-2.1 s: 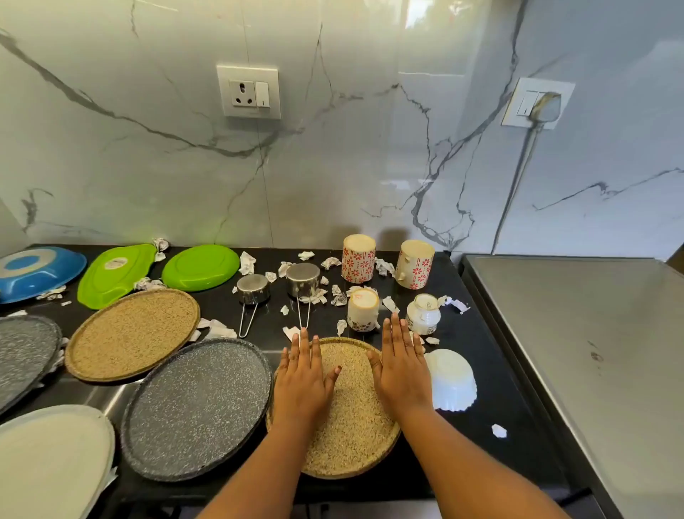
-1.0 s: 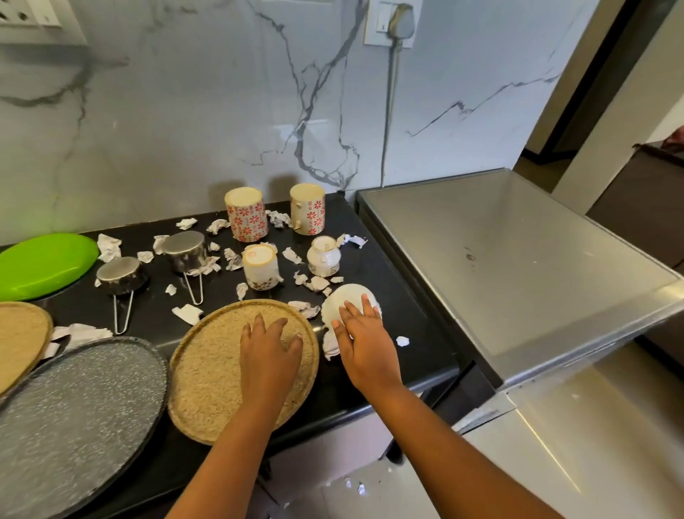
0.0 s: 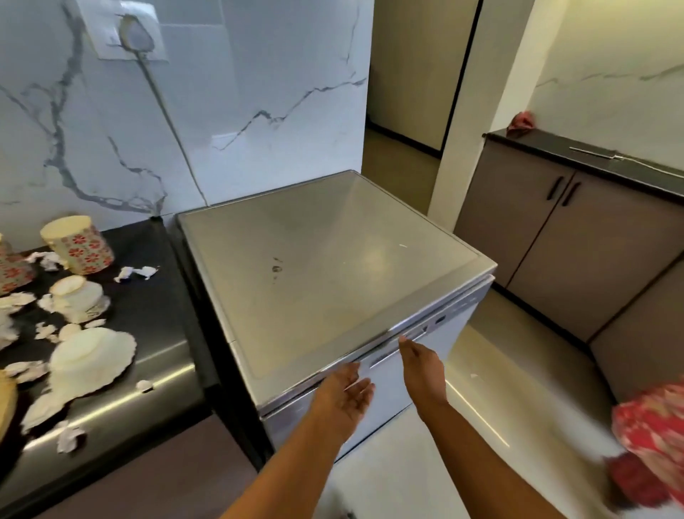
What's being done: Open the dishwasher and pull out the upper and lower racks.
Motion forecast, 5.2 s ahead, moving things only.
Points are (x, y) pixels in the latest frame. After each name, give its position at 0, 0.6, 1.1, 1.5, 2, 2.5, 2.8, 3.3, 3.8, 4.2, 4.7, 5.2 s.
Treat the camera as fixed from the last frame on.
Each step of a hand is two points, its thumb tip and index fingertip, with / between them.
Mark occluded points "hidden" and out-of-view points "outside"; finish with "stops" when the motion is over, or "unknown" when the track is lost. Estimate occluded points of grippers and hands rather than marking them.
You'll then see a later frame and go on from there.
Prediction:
silver dishwasher door: (385, 385) (390, 361) (407, 356) (437, 394) (461, 405) (483, 447) (480, 477) outside outside (425, 515) outside outside
left hand: (364, 368)/(365, 376) (397, 347)/(393, 337) (396, 344)/(397, 340) (437, 393)/(424, 420) (462, 423)/(372, 412) (473, 477)/(409, 484) outside outside outside outside (351, 430)/(333, 406) (364, 468)/(343, 436)
right hand: (404, 337)/(400, 346) (415, 310)/(413, 314) (421, 305)/(413, 314) (468, 375)/(459, 381) (469, 389)/(466, 352) (483, 417)/(479, 428) (496, 465)/(480, 454) outside outside outside (363, 407)/(358, 380) (366, 414)/(375, 407)

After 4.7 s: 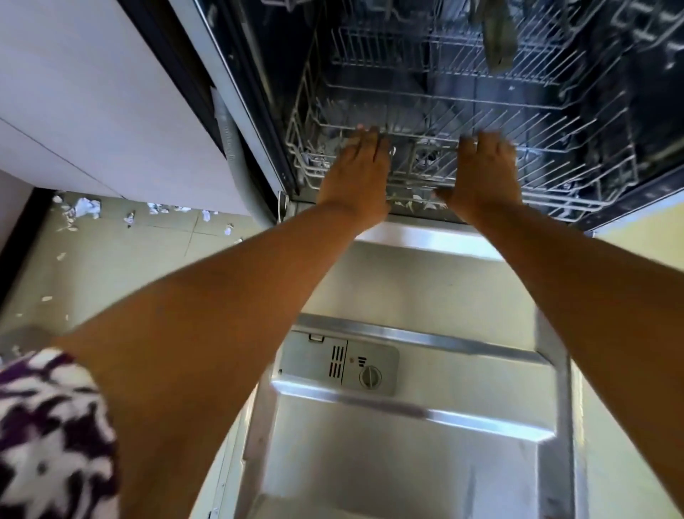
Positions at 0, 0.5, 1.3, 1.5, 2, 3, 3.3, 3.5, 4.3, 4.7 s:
lower wire dishwasher rack: (454, 118) (451, 137) (445, 213) (445, 251) (447, 328) (432, 395) (434, 393) (430, 398) (435, 415) (435, 415)
left hand: (385, 197)/(382, 129) (365, 265)/(367, 199) (339, 402)/(341, 321) (326, 461)/(334, 379) outside/(319, 479) outside outside outside (416, 50)/outside (455, 93)/outside
right hand: (436, 184)/(466, 128) (432, 187)/(458, 198) (428, 313)/(442, 344) (416, 393)/(427, 417) outside outside outside outside outside outside/(611, 57)

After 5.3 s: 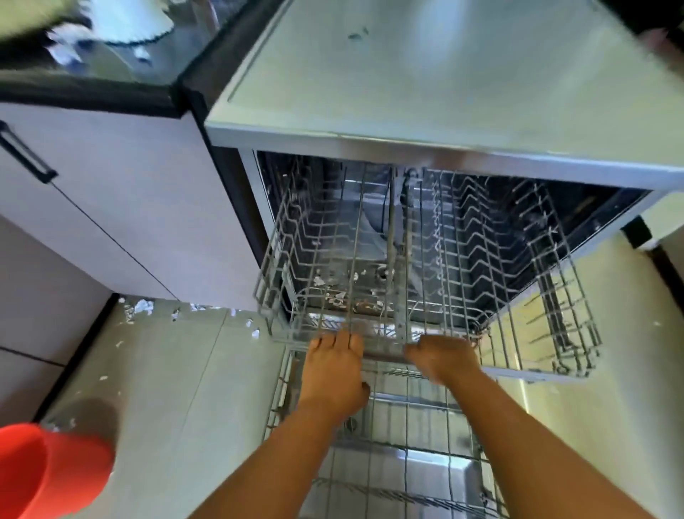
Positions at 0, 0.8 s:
upper wire dishwasher rack: (417, 268) (425, 356)
left hand: (365, 379)/(356, 338) outside
right hand: (406, 348)/(421, 362) (411, 485)/(427, 508)

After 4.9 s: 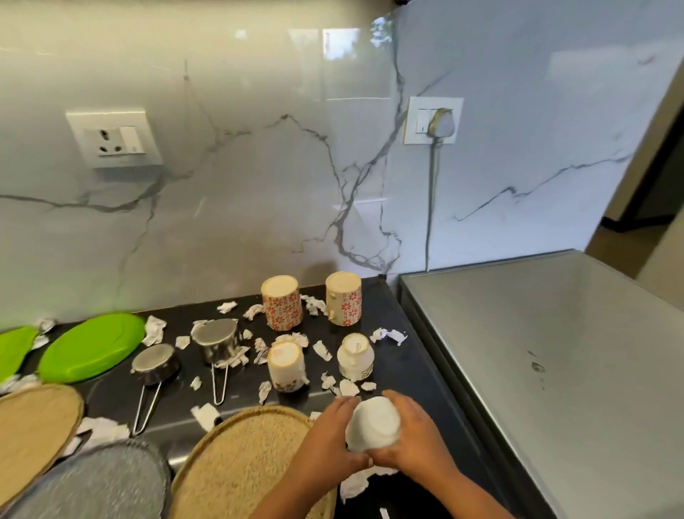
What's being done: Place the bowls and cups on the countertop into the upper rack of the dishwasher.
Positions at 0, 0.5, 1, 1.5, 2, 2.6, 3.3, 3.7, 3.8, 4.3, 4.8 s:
white scalloped bowl: (373, 425) (378, 430) (421, 475) outside outside outside outside outside outside outside outside
left hand: (374, 451)/(359, 385) (356, 405)/(366, 412) (390, 443)/(404, 442) (555, 508)/outside outside outside outside outside outside outside outside
right hand: (362, 456)/(380, 388) (351, 468)/(384, 390) (455, 499)/(447, 484) outside outside outside outside outside outside outside outside

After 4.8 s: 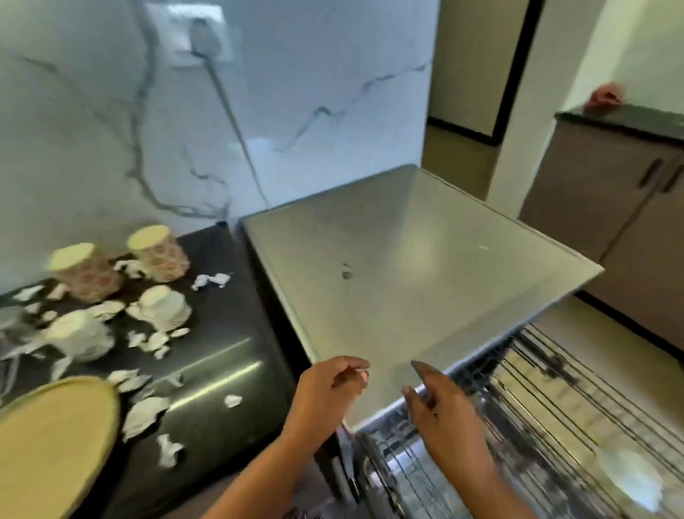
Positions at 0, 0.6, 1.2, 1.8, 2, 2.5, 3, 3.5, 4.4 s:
small white footed teacup: (164, 307) (164, 307) (164, 309) (172, 296) (208, 293) (403, 331) (620, 499) outside outside
left hand: (362, 376)/(373, 369) (110, 357)/(108, 346) (153, 324)/(141, 297) (170, 312)/(156, 281) (206, 312)/(199, 277) (399, 368)/(409, 314) outside/(631, 475) (567, 518)/(574, 476) (547, 493)/(549, 461)
right hand: (406, 385)/(410, 354) (175, 342)/(186, 309) (148, 322)/(170, 289) (165, 307)/(166, 274) (192, 308)/(199, 275) (378, 334)/(414, 315) (591, 486)/(631, 479) outside outside

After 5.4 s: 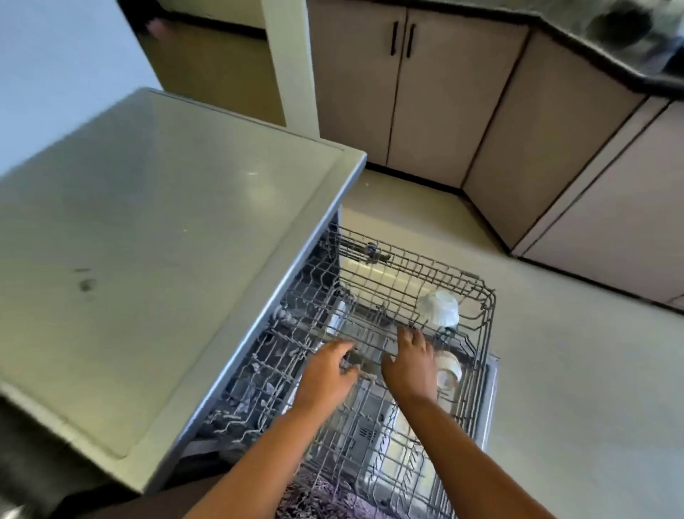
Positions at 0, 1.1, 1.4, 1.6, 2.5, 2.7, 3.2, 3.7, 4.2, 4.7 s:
small white mug with tan base ring: hidden outside outside outside outside (30, 399) (367, 353) (421, 342) (403, 340) (399, 347)
left hand: (358, 365)/(356, 337) outside outside outside outside (62, 432)/(46, 352) (252, 306)/(241, 275) (300, 266)/(294, 233) stops
right hand: (385, 353)/(402, 322) outside outside outside outside outside/(30, 377) (341, 361)/(379, 337) (399, 346)/(426, 335) (388, 345)/(411, 333) (383, 357)/(412, 343)

